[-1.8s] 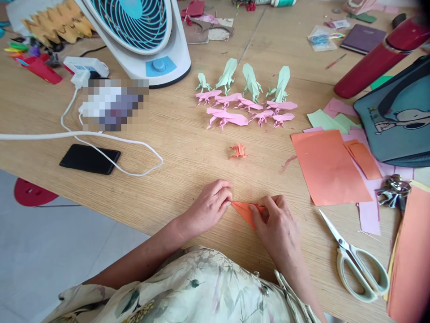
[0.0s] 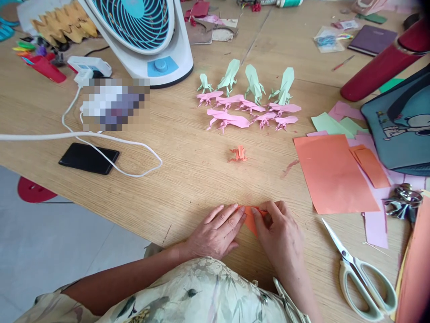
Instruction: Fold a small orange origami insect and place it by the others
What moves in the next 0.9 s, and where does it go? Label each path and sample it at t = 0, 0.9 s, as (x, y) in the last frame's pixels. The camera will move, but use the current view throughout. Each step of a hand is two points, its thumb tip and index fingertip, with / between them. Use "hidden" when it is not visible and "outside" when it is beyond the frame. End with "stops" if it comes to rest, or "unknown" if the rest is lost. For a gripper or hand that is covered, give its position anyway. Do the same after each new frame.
right hand: (255, 210)/(259, 217) (257, 208)/(261, 202)

